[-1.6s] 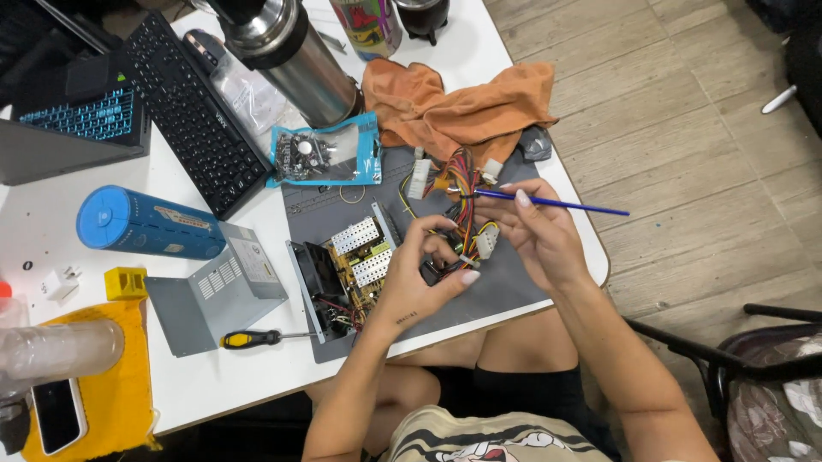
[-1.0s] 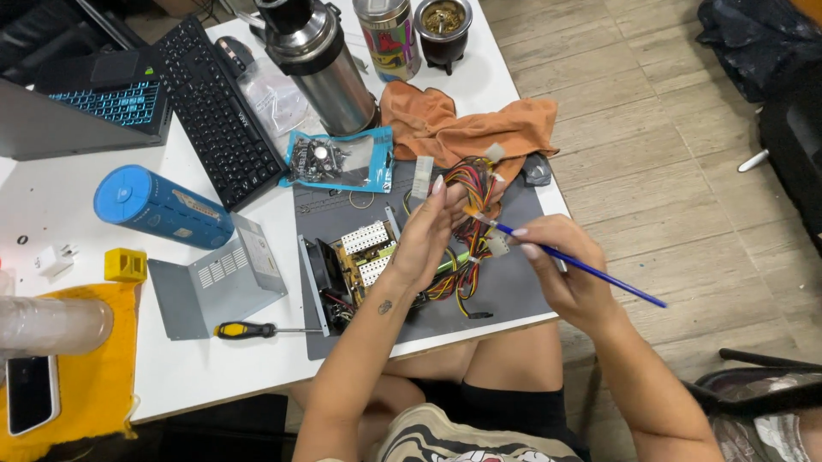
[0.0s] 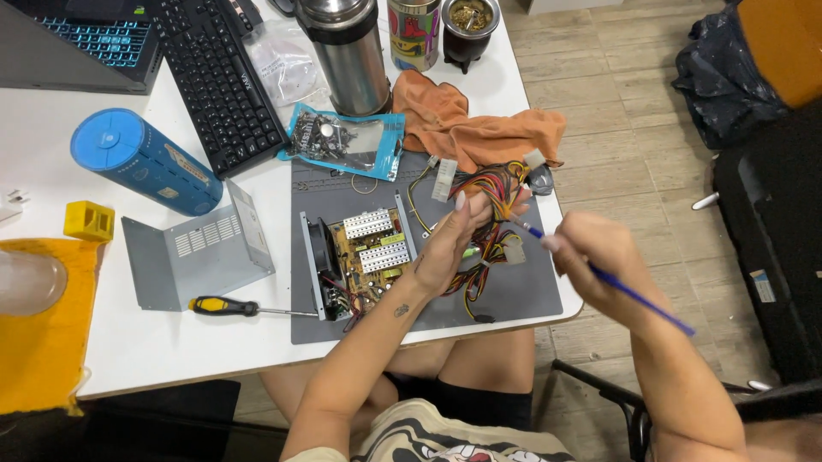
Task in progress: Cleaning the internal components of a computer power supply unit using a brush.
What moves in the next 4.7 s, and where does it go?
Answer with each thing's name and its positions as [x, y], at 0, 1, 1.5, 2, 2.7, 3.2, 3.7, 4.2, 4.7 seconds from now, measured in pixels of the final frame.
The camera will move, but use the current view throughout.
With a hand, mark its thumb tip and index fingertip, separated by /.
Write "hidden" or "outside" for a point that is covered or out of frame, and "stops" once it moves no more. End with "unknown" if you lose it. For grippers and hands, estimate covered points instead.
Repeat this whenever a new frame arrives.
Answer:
blue-handled paintbrush: [601, 275] [599, 304] [642, 264] [661, 245] [655, 269] [567, 233] [655, 269] [567, 309] [586, 317]
multicolored power supply cable bundle: [495, 212] [491, 211] [497, 218] [520, 223] [516, 228] [513, 229] [506, 223] [510, 235] [519, 238]
left hand: [462, 200]/[514, 188] [473, 205]/[507, 180] [482, 202]/[518, 195] [508, 206]/[548, 207] [505, 217]/[541, 207] [490, 212]/[512, 204] [479, 192]/[492, 169] [468, 218]/[482, 180] [467, 213]/[482, 197]
right hand: [556, 240]/[562, 269] [569, 272]/[552, 277] [612, 234]/[588, 249] [605, 208]/[601, 248] [584, 231]/[589, 275] [514, 224]/[540, 204] [621, 229]/[574, 240] [547, 269]/[510, 287] [560, 281]/[528, 297]

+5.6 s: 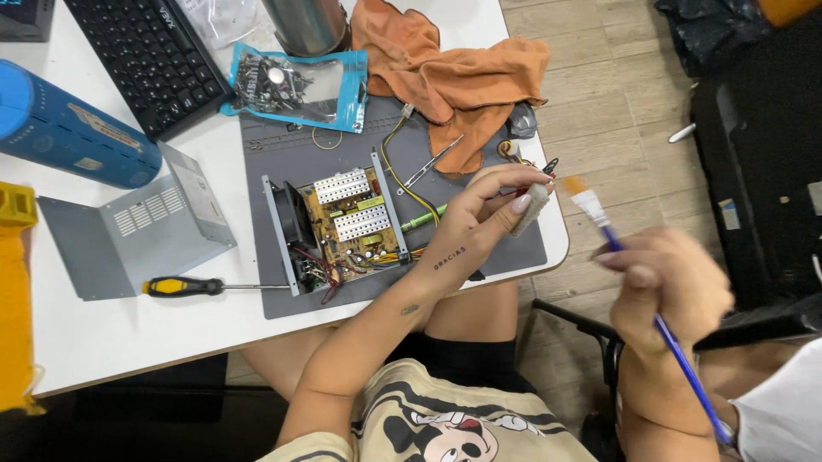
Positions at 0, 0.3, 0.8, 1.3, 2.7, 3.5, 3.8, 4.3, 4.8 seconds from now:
blue-handled paintbrush: [646, 305] [658, 327] [622, 308] [602, 294] [569, 227] [662, 269] [688, 211] [650, 257] [664, 282]
multicolored power supply cable bundle: [507, 199] [481, 202] [474, 187] [473, 178] [493, 228] [492, 223] [490, 225] [497, 235] [479, 234]
left hand: [526, 201]/[546, 185] [537, 204]/[552, 185] [533, 219]/[548, 174] [538, 224]/[541, 168] [497, 215]/[485, 168] [469, 184]/[496, 148] [457, 190]/[492, 155] [479, 205]/[496, 149] [490, 214]/[509, 176]
right hand: [645, 271]/[608, 270] [628, 289]/[604, 290] [595, 256]/[584, 274] [563, 240]/[561, 261] [508, 216]/[550, 211] [608, 231]/[581, 236] [653, 198]/[616, 204] [597, 238]/[564, 220] [641, 270]/[603, 255]

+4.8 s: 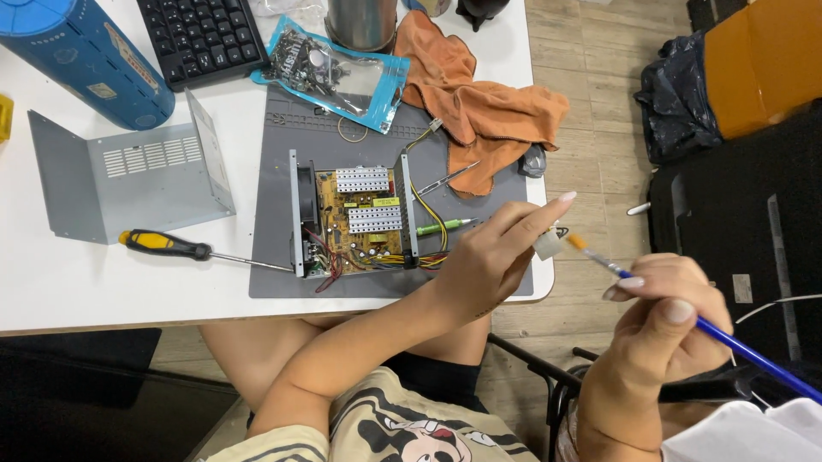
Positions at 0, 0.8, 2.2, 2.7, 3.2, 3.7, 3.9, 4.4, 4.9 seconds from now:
blue-handled paintbrush: [696, 321] [691, 288] [579, 262] [553, 256] [564, 269] [566, 276] [535, 265] [524, 260] [558, 273]
multicolored power supply cable bundle: [516, 250] [498, 242] [505, 210] stops
left hand: [527, 234]/[562, 202] [572, 297]/[603, 260] [414, 215]/[406, 197] [384, 252]/[370, 240] [398, 265]/[386, 255] [400, 268]/[387, 256] [401, 269]/[389, 259] [403, 271]/[390, 261] [407, 273]/[393, 265]
right hand: [682, 306]/[635, 289] [714, 290]/[678, 279] [532, 243]/[513, 249] [514, 232]/[491, 241] [519, 252]/[493, 259] [516, 245]/[494, 251] [517, 258]/[491, 267] [518, 256]/[494, 267] [520, 254]/[489, 260]

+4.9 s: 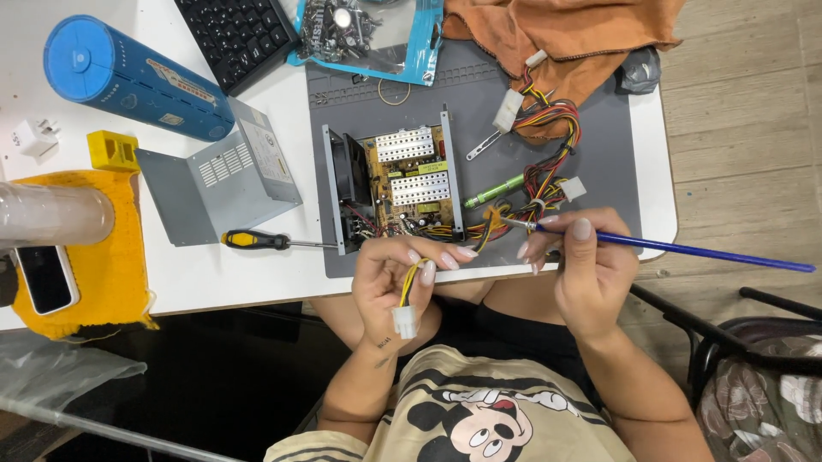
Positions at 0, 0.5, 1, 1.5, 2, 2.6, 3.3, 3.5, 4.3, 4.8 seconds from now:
blue-handled paintbrush: [649, 244] [625, 245] [643, 206] [681, 175] [658, 225] [640, 233] [627, 201] [638, 245] [711, 329] [768, 372]
multicolored power supply cable bundle: [542, 176] [542, 174] [537, 172] [530, 173] [526, 180] [516, 181] [515, 180] [510, 180] [531, 177] [545, 174]
left hand: [429, 267]/[414, 260] [433, 271]/[419, 264] [459, 260]/[446, 245] [485, 318]/[494, 320] [569, 353]/[569, 361] [562, 355]/[557, 364] [556, 348]/[551, 359] [552, 345]/[549, 353] [558, 352]/[565, 348] [595, 319]/[607, 314]
right hand: [589, 222]/[551, 230] [582, 234]/[545, 251] [638, 198]/[594, 211] [647, 167]/[604, 191] [576, 238]/[573, 243] [566, 253]/[566, 256] [571, 225]/[575, 237] [581, 273]/[583, 286] [711, 340]/[664, 346] [806, 384]/[724, 385]

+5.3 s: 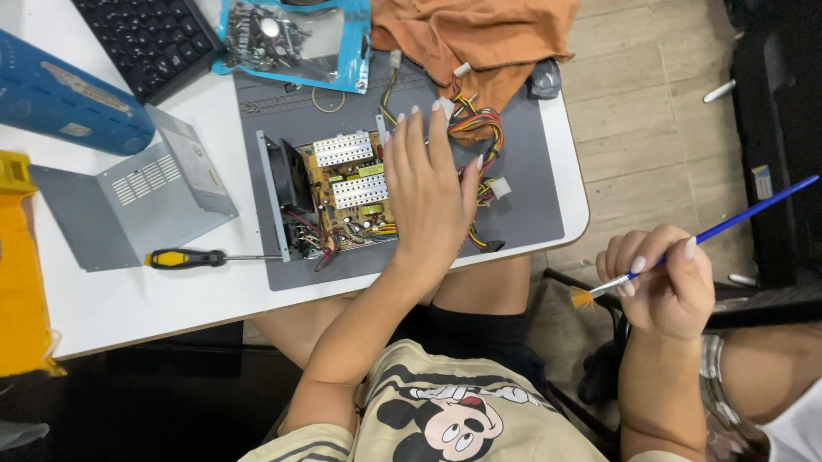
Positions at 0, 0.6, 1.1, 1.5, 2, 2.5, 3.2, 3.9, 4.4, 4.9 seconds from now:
blue-handled paintbrush: [696, 240] [662, 234] [649, 228] [597, 220] [628, 246] [628, 290] [595, 291] [578, 161] [552, 146] [528, 80]
multicolored power supply cable bundle: [485, 160] [485, 160] [485, 178] [484, 181] [483, 185] [476, 185] [480, 172] [467, 164] [460, 162] [460, 158]
left hand: [475, 157]/[434, 108] [389, 60]/[389, 54] [474, 76]/[474, 56] [440, 160]/[447, 132] [483, 199]/[479, 159] [513, 164]/[497, 131] [515, 161]/[491, 168] [433, 146]/[444, 111] [424, 137]/[424, 115] [411, 124]/[410, 94]
right hand: [685, 245]/[638, 274] [651, 227]/[612, 256] [591, 206]/[588, 199] [547, 200]/[543, 197] [557, 216]/[553, 213] [540, 243]/[543, 236] [513, 236]/[519, 236] [523, 150]/[525, 142] [507, 128]/[512, 124] [493, 87]/[497, 87]

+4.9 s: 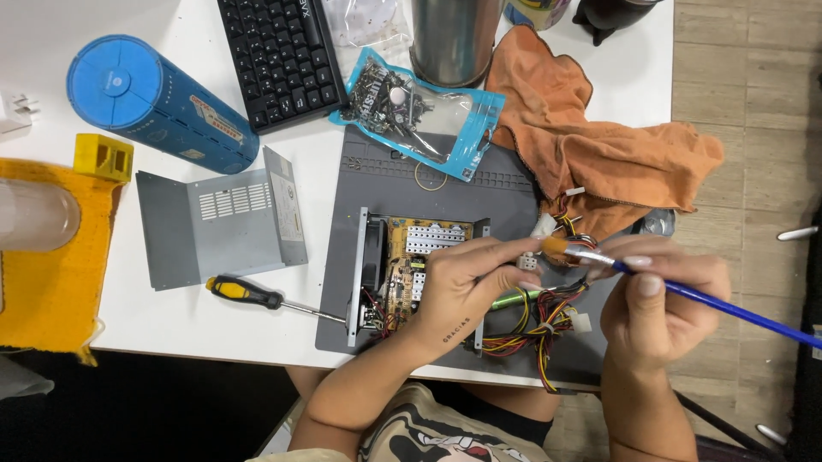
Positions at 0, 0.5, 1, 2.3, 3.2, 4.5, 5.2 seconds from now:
blue-handled paintbrush: [687, 293] [674, 318] [679, 319] [668, 328] [589, 348] [699, 210] [660, 210]
multicolored power supply cable bundle: [555, 295] [557, 293] [566, 289] [562, 289] [545, 278] [533, 286] [563, 316]
left hand: [531, 274]/[539, 242] [522, 267]/[536, 246] [512, 259]/[530, 243] [522, 251]/[524, 236] [512, 256]/[508, 244] [525, 273]/[509, 256] [554, 275]/[544, 247]
right hand: [644, 284]/[641, 275] [635, 304]/[629, 293] [633, 304]/[629, 294] [615, 295]/[613, 281] [571, 331]/[579, 309] [727, 222]/[699, 212] [701, 205]/[639, 204]

